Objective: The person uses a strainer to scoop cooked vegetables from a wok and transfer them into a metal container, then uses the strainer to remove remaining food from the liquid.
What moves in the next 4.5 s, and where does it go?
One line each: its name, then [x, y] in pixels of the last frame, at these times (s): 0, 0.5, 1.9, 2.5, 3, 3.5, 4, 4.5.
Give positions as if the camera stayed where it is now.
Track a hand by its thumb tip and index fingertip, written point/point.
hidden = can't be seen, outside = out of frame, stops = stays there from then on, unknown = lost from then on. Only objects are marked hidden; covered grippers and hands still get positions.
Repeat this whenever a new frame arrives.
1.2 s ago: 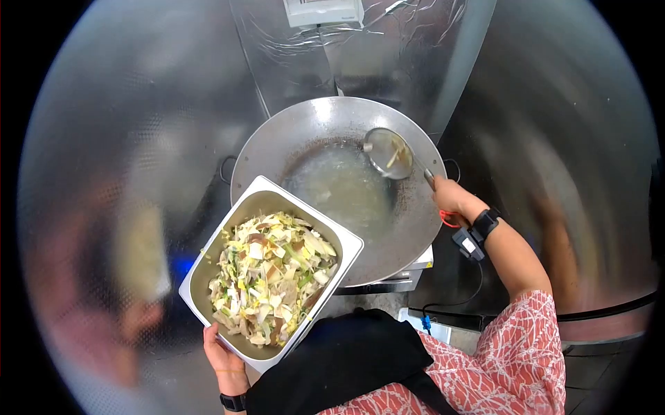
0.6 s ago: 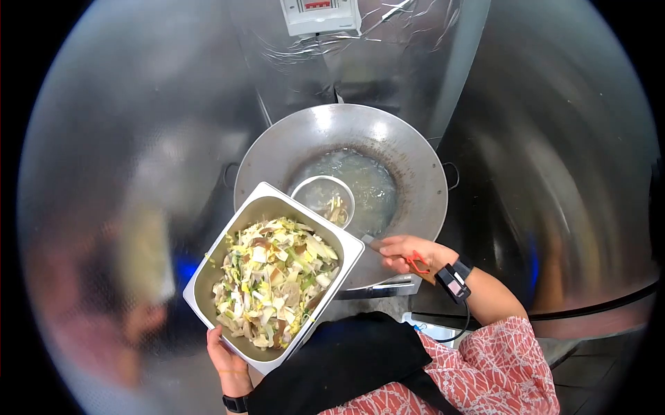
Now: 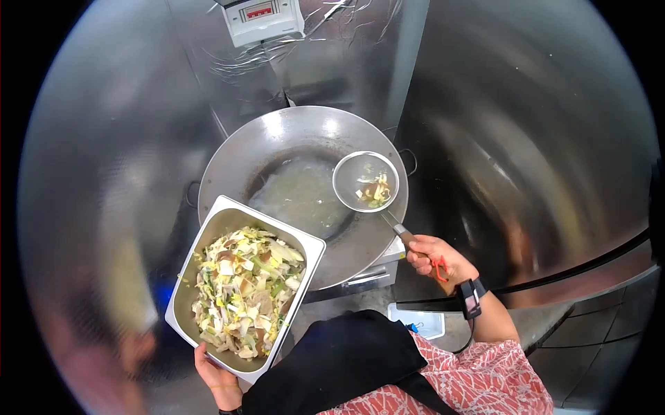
rectangular metal container of vegetables: [245, 288] [246, 289] [241, 294] [242, 296] [238, 296] [225, 308] stops
wire mesh strainer with wooden handle: [367, 184] [367, 175] [253, 245] [254, 221] [298, 183] hidden hidden hidden
left hand: [202, 343]/[208, 330] [202, 342]/[207, 330] [204, 344]/[199, 337] stops
right hand: [412, 240]/[410, 242] [416, 245]/[415, 247] [362, 280]/[347, 251] [359, 257]/[348, 229] [364, 210]/[355, 190] [180, 285]/[159, 285] [202, 264]/[193, 264] [245, 227]/[237, 224]

